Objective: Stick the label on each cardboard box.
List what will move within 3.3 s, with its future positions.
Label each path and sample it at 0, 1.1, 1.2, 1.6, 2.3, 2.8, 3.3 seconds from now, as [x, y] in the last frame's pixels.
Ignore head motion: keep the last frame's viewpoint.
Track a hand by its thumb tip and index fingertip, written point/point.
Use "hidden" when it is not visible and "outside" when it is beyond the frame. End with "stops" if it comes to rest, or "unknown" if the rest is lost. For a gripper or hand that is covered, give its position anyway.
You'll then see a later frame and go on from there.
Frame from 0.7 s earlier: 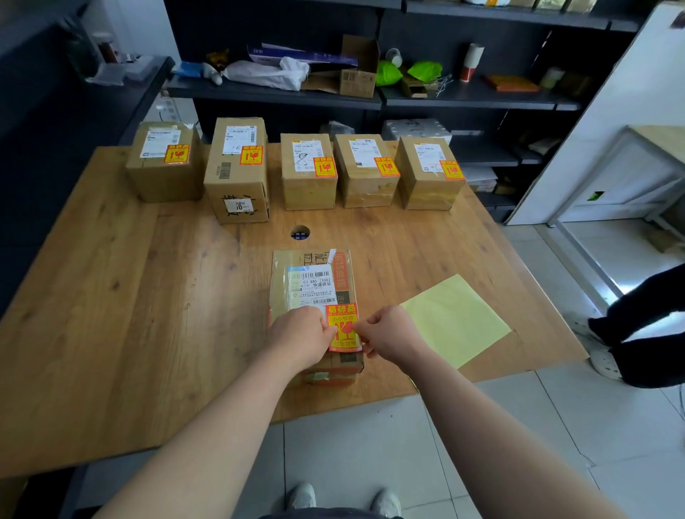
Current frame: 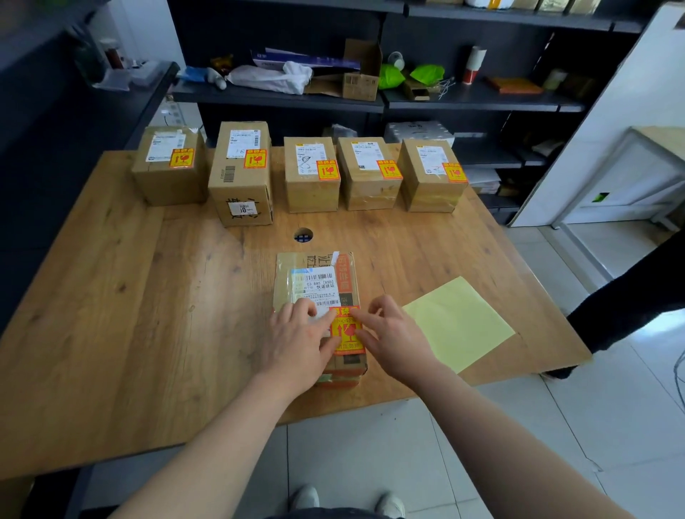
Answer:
taped cardboard box with orange print: [319, 309] [319, 309] [319, 309] [310, 313] [153, 229] [148, 216] [153, 213]
yellow and red fragile sticker: [346, 330] [337, 332] [344, 331] [338, 329] [180, 234] [172, 220] [173, 219]
left hand: [340, 331]/[335, 303] [330, 339]/[320, 299] [331, 340]/[318, 298] [293, 339]/[268, 318] [127, 243]/[115, 239] [126, 227]/[115, 227] [128, 224]/[111, 220]
right hand: [352, 327]/[349, 305] [340, 344]/[336, 306] [351, 335]/[351, 300] [343, 326]/[347, 335] [185, 228]/[189, 244] [175, 215]/[180, 230] [174, 215]/[186, 228]

